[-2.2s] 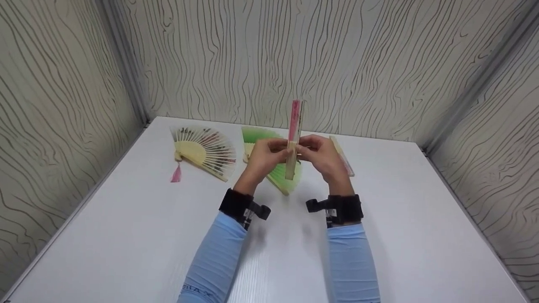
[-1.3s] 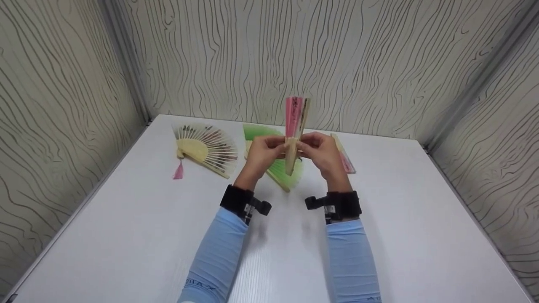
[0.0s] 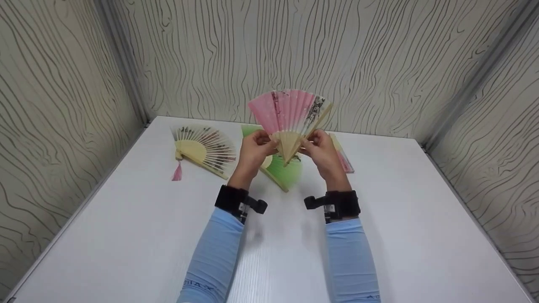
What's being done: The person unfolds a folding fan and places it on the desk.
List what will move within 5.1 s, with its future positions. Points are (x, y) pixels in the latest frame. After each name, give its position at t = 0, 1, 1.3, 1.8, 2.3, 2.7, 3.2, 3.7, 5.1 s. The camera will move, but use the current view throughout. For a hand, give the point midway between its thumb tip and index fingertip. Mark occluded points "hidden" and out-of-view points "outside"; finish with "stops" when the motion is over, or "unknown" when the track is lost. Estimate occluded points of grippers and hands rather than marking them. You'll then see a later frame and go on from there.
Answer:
bright pink and white folding fan: (290, 124) (288, 118) (288, 111) (285, 100) (280, 98) (271, 98) (265, 101) (264, 108) (326, 153)
left hand: (284, 145) (279, 142) (275, 138) (265, 133) (272, 136) (260, 132) (253, 130) (248, 131) (311, 155)
right hand: (307, 144) (313, 141) (316, 139) (318, 135) (313, 136) (303, 137) (327, 145) (310, 169) (354, 204)

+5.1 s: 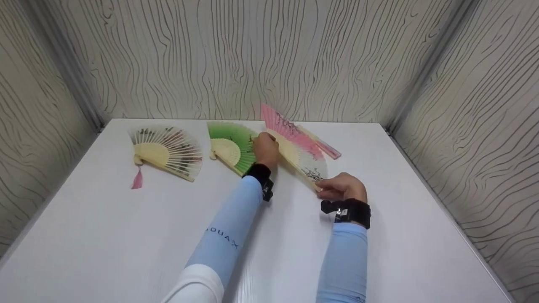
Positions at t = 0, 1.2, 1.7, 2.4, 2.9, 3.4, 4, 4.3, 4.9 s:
bright pink and white folding fan: (295, 145) (311, 152) (310, 153) (298, 161) stops
pale pink and white folding fan: (319, 141) (319, 141) (319, 141) (319, 141) (332, 140) (336, 146) (301, 144) (256, 162) (229, 167)
left hand: (281, 148) (306, 168) (305, 165) (335, 154) (351, 161) (358, 164) (318, 150) (278, 170) (264, 172)
right hand: (325, 193) (335, 208) (337, 207) (355, 145) (355, 163) (357, 172) (330, 157) (294, 159) (272, 143)

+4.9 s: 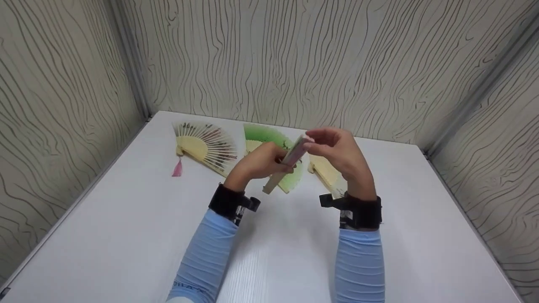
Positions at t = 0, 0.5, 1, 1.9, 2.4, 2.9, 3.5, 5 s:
pale pink and white folding fan: (287, 163) (292, 159) (296, 149) (296, 140) (296, 139) (295, 135) (294, 129) (293, 106)
left hand: (300, 177) (306, 166) (303, 165) (302, 153) (300, 152) (294, 151) (288, 148) (271, 133)
right hand: (312, 150) (298, 157) (304, 148) (302, 154) (302, 155) (305, 154) (311, 149) (327, 135)

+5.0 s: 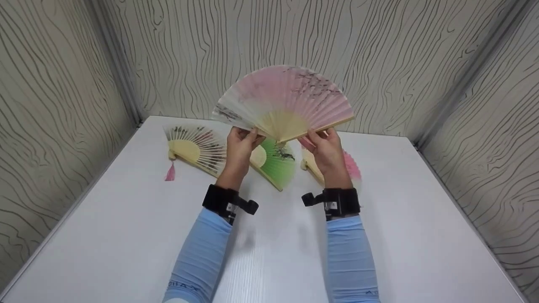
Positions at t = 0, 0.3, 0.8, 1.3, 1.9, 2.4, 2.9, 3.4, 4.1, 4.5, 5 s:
pale pink and white folding fan: (282, 104) (278, 92) (277, 91) (270, 94) (309, 126) (330, 134) (380, 135) (392, 144) (388, 156) (390, 167) (391, 173)
left hand: (262, 133) (255, 127) (265, 129) (261, 132) (290, 147) (311, 153) (363, 149) (376, 160) (380, 169) (380, 180) (374, 189)
right hand: (317, 131) (319, 127) (315, 129) (301, 137) (306, 164) (331, 171) (386, 171) (397, 185) (400, 194) (398, 196) (394, 201)

